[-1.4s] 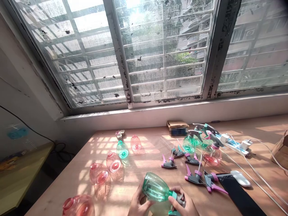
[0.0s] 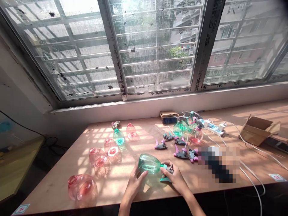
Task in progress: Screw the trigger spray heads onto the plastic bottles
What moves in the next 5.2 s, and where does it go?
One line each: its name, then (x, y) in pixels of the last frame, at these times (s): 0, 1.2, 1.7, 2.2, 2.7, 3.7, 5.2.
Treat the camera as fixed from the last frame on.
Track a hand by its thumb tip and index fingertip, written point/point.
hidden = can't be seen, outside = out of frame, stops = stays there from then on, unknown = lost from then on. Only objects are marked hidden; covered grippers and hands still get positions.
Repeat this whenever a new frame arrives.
green spray bottle with trigger head: (153, 165) (149, 167) (147, 168) (149, 167) stops
left hand: (146, 169)/(145, 157) (145, 170)/(134, 159) (145, 172)/(134, 160) (148, 174)/(137, 160) (148, 175)/(138, 160) (149, 176)/(138, 161) (145, 171)/(139, 163)
right hand: (160, 166)/(161, 165) (157, 172)/(157, 169) (156, 175)/(157, 173) (159, 173)/(160, 171) stops

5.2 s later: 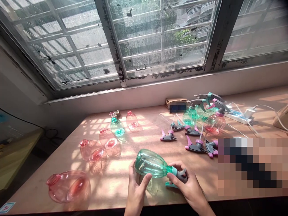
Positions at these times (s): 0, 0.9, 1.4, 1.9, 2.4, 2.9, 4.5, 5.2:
left hand: (147, 170)/(139, 158) (150, 173)/(140, 156) (149, 171)/(139, 155) (150, 171)/(139, 155) (148, 172)/(137, 155) (152, 174)/(137, 154) unknown

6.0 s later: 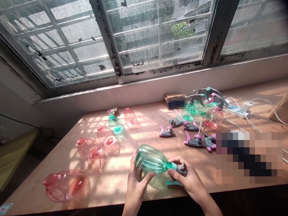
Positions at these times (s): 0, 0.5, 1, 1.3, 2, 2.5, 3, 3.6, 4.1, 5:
green spray bottle with trigger head: (155, 160) (156, 160) (155, 161) (156, 161) (155, 160) (156, 161) (157, 158) (157, 159) (155, 161) (160, 187)
left hand: (152, 169)/(137, 149) (150, 168)/(137, 151) (149, 168)/(136, 152) (153, 171)/(136, 151) (149, 168)/(137, 151) (151, 171)/(139, 153) (149, 168)/(138, 151) (150, 167)/(139, 152) (148, 170)/(138, 153) (128, 202)/(137, 171)
right hand: (167, 169)/(168, 166) (167, 168)/(168, 165) (167, 170)/(167, 166) (168, 168)/(168, 166) (167, 168)/(168, 164) (168, 167)/(169, 165) (168, 165)/(169, 165) (168, 167)/(170, 166) (167, 169)/(170, 166) (181, 192)/(176, 194)

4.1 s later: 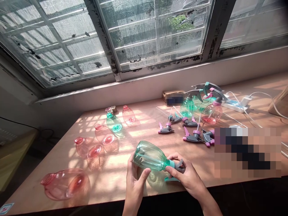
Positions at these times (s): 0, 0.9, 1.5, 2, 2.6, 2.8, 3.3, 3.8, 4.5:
green spray bottle with trigger head: (153, 158) (157, 184) (162, 202) (192, 120) (193, 115) (193, 116) (193, 113) (204, 118) (198, 115)
left hand: (146, 167)/(136, 151) (125, 200)/(135, 169) (144, 212)/(139, 172) (140, 168)/(135, 153) (146, 169)/(144, 157) (146, 169)/(144, 156) (146, 170)/(145, 158) (148, 170)/(148, 158) (147, 171)/(148, 160)
right hand: (164, 166)/(167, 163) (179, 188)/(173, 190) (190, 181)/(181, 188) (203, 133)/(205, 126) (203, 125)/(198, 120) (202, 124)/(200, 118) (203, 114)/(203, 111) (216, 117)/(216, 111) (205, 112)/(209, 105)

